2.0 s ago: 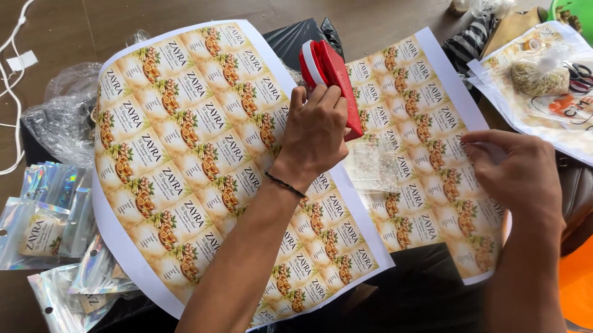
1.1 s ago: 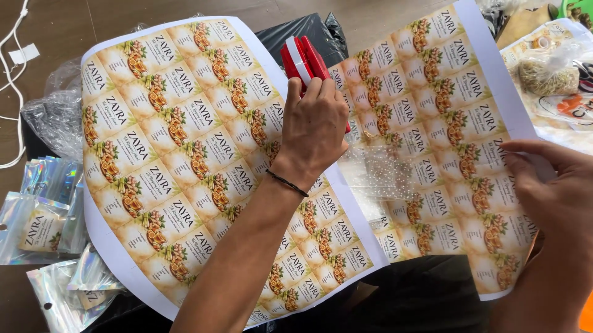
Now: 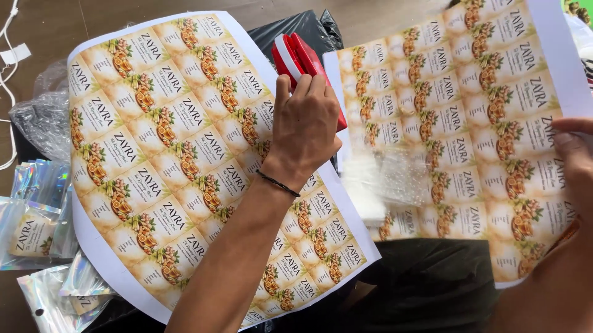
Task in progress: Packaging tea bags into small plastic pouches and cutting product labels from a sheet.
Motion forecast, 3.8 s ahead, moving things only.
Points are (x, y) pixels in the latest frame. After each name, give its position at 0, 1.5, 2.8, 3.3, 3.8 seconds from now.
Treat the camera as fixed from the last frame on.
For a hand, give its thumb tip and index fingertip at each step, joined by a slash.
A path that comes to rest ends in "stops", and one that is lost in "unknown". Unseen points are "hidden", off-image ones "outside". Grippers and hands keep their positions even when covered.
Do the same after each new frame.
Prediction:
label sheet with a cut-out notch: (459, 139) (418, 108) hidden hidden (385, 129)
red tape dispenser: (306, 72) (308, 73) (323, 76) (335, 98) (335, 98)
left hand: (329, 121)/(324, 105) (326, 115)/(327, 103) (336, 124)/(342, 107) (342, 130)/(336, 108) (185, 105)/(251, 99)
right hand: (565, 138)/(558, 123) (489, 90)/(485, 80) unknown

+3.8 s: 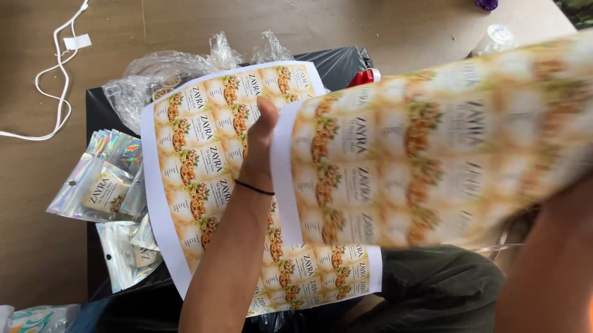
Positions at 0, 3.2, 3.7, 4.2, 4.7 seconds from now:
label sheet with a cut-out notch: (426, 148) hidden (204, 184) (196, 174) (197, 192)
full uncut label sheet: (227, 180) (462, 183) (446, 189) (437, 182) (437, 182)
right hand: (586, 126)/(562, 95) (528, 169)/(528, 161) (486, 196)/(502, 184) (455, 161)/(447, 151) (320, 216)/(299, 189)

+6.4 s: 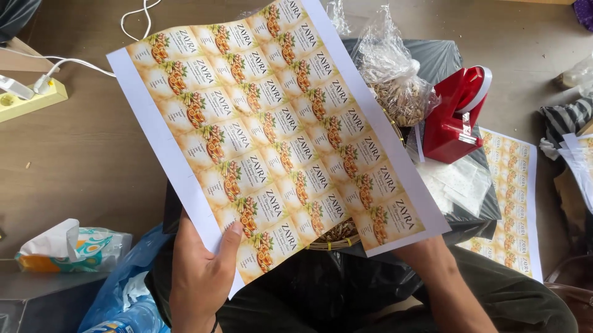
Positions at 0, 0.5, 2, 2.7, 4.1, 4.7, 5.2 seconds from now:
label sheet with a cut-out notch: (273, 134) (271, 136) (276, 136) (294, 135) (283, 140) (274, 140) (276, 134)
black-handled scissors: hidden hidden (362, 280) (360, 268) (429, 181) (418, 185) (423, 182)
left hand: (237, 231)/(213, 197) (237, 228)/(204, 188) (230, 228)/(169, 178) (287, 291)/(241, 212) (232, 232)/(179, 179) (318, 282)/(291, 218) (324, 238)/(317, 193)
right hand: (371, 216)/(364, 189) (378, 213)/(375, 182) (371, 313)/(358, 286) (382, 299)/(354, 278) (422, 210)/(432, 183) (406, 217)/(413, 192) (410, 225)/(413, 194)

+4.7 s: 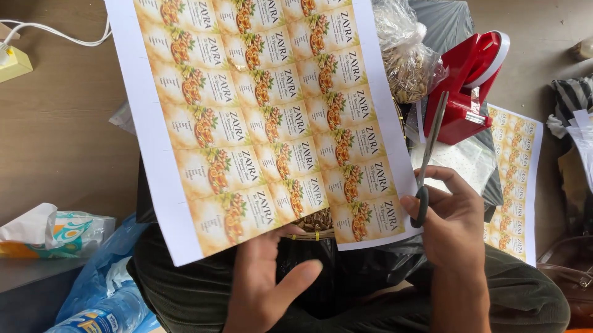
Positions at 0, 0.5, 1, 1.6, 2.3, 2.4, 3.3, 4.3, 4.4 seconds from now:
label sheet with a cut-out notch: (264, 116) (267, 108) (257, 117) (216, 97) (209, 95) (212, 100) (210, 105) stops
black-handled scissors: (425, 166) (432, 163) (420, 159) (397, 149) (391, 192) (386, 190) (377, 181) stops
left hand: (310, 271)/(282, 202) (318, 224)/(312, 175) (315, 176)/(294, 148) (269, 127)/(235, 92) (237, 125)/(219, 102) (249, 127)/(231, 102) (256, 138)/(220, 105) (256, 138)/(217, 107) (255, 139)/(216, 107)
right hand: (410, 202)/(420, 174) (414, 211)/(420, 176) (402, 204)/(409, 171) (418, 185)/(383, 158) (415, 226)/(373, 193) (412, 222)/(373, 189) (392, 210)/(366, 182) stops

